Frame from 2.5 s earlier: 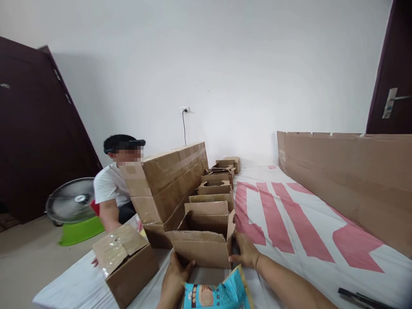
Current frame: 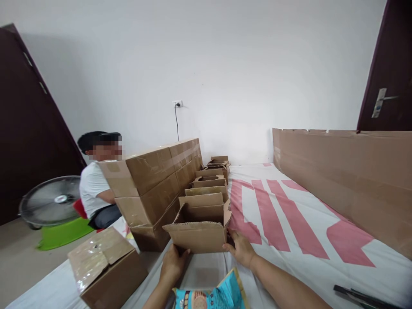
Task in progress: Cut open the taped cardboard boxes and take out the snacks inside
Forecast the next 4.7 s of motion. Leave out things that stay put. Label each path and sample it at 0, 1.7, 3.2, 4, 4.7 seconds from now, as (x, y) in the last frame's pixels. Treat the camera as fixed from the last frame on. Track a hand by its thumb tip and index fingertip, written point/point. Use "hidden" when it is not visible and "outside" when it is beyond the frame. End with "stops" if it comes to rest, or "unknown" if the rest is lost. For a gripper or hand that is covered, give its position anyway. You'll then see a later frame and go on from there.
open empty cardboard box: (202, 227) (205, 202) stops
blue snack bag: (210, 298) (210, 298) (192, 238) (191, 237) (192, 231)
left hand: (187, 247)/(183, 244) (188, 225)/(186, 227) (213, 244)/(220, 238) (222, 232)/(223, 228) (235, 205)/(237, 202)
right hand: (223, 244)/(226, 230) (227, 247)/(227, 227) (228, 247)/(224, 233) (238, 240)/(232, 234) (234, 242)/(232, 236)

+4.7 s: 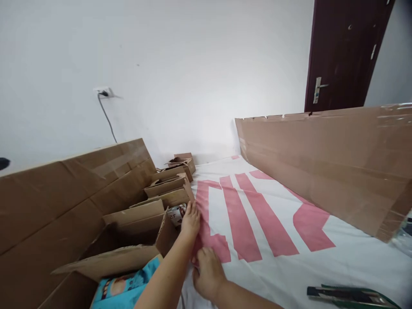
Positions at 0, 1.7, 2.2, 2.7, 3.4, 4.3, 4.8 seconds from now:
blue snack bag: (124, 289) hidden hidden (132, 288) (135, 286) (122, 304) (122, 304)
right hand: (198, 272)/(194, 265) (197, 270)/(193, 265) (198, 271)/(193, 268) (191, 276)/(191, 270) outside outside outside

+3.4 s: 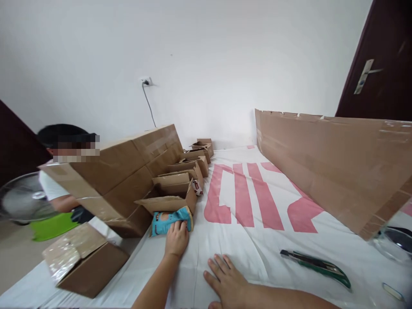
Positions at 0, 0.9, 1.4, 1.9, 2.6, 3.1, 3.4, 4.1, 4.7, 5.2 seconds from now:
taped cardboard box with yellow snack inside: (84, 259) (76, 269) (146, 271) (230, 285) (230, 287) (231, 286) (228, 296) (227, 297) (227, 299) (229, 291)
green utility knife: (317, 266) (317, 266) (317, 266) (317, 266) (316, 268) (259, 248) (222, 260) (218, 262) (221, 263) (242, 259)
left hand: (186, 228)/(187, 223) (58, 226)/(46, 228) (113, 262)/(110, 261) (181, 295)/(185, 265) (180, 295)/(185, 268) (180, 293)/(186, 268) stops

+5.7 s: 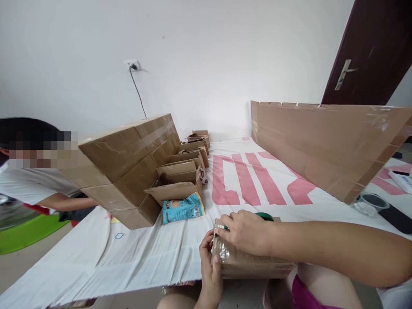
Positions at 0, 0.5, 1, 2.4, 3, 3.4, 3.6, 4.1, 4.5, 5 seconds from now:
taped cardboard box with yellow snack inside: (251, 257) (254, 253) (257, 250) (257, 247) (259, 257) (258, 249) (268, 232) (249, 244) (226, 233) (255, 253)
green utility knife: (246, 223) (261, 222) (294, 223) (320, 246) (321, 248) (307, 252) (313, 234) (301, 248) (304, 229) (305, 221)
left hand: (214, 253)/(213, 237) (216, 251)/(213, 236) (219, 249)/(217, 236) (222, 251)/(224, 236) (221, 259)/(220, 241) (224, 264)/(213, 242) (223, 262)/(218, 246) (231, 268)/(218, 230) (204, 252)/(195, 235) (237, 276)/(226, 260)
right hand: (227, 235)/(223, 233) (244, 235)/(241, 233) (276, 236)/(269, 238) (297, 243)/(291, 236) (308, 271)/(280, 224) (302, 275)/(280, 244) (303, 244)/(292, 225) (291, 263)/(274, 240) (280, 218)/(278, 209) (282, 209)/(276, 204)

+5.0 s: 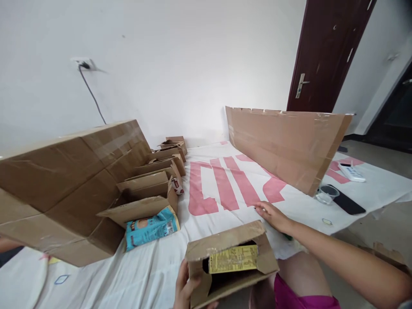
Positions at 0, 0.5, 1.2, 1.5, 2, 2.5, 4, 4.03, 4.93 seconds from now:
taped cardboard box with yellow snack inside: (230, 264) (235, 272) (236, 274) (236, 272) (237, 269) (233, 258) (228, 240) stops
green utility knife: (274, 221) (258, 213) (258, 213) hidden hidden hidden hidden hidden hidden
left hand: (212, 294)/(200, 279) (201, 305)/(199, 281) (194, 286)/(194, 254) (196, 285)/(190, 260) (200, 292)/(193, 251) (200, 252)/(195, 224) (200, 247)/(197, 230) (200, 247)/(197, 231) (200, 246)/(200, 234)
right hand: (256, 211)/(251, 206) (254, 266)/(241, 232) (257, 269)/(242, 230) (255, 235)/(248, 220) (253, 226)/(247, 223) (260, 232)/(243, 221) (257, 231)/(253, 230) (258, 231)/(254, 230) (257, 231)/(252, 216)

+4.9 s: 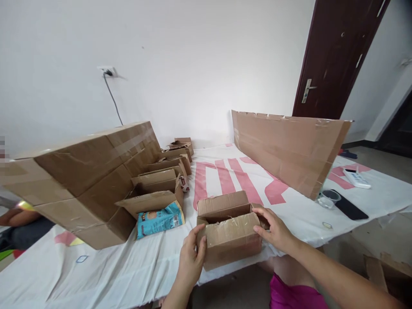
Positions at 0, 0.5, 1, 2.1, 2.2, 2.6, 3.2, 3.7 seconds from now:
taped cardboard box with yellow snack inside: (229, 230) (229, 228) (230, 228) (227, 225) (227, 225) (225, 224) stops
green utility knife: hidden hidden (282, 210) (264, 235) (264, 234) (265, 232) (262, 230) (259, 229)
left hand: (203, 236)/(203, 226) (205, 238)/(207, 230) (220, 248)/(212, 225) (221, 250)/(214, 227) (222, 250)/(214, 227) (222, 249)/(214, 228) stops
right hand: (255, 226)/(252, 212) (268, 219)/(265, 216) (277, 210)/(276, 203) (271, 239)/(255, 225) (270, 238)/(255, 224) (264, 233)/(254, 220) (259, 232)/(252, 219) (263, 234)/(250, 220)

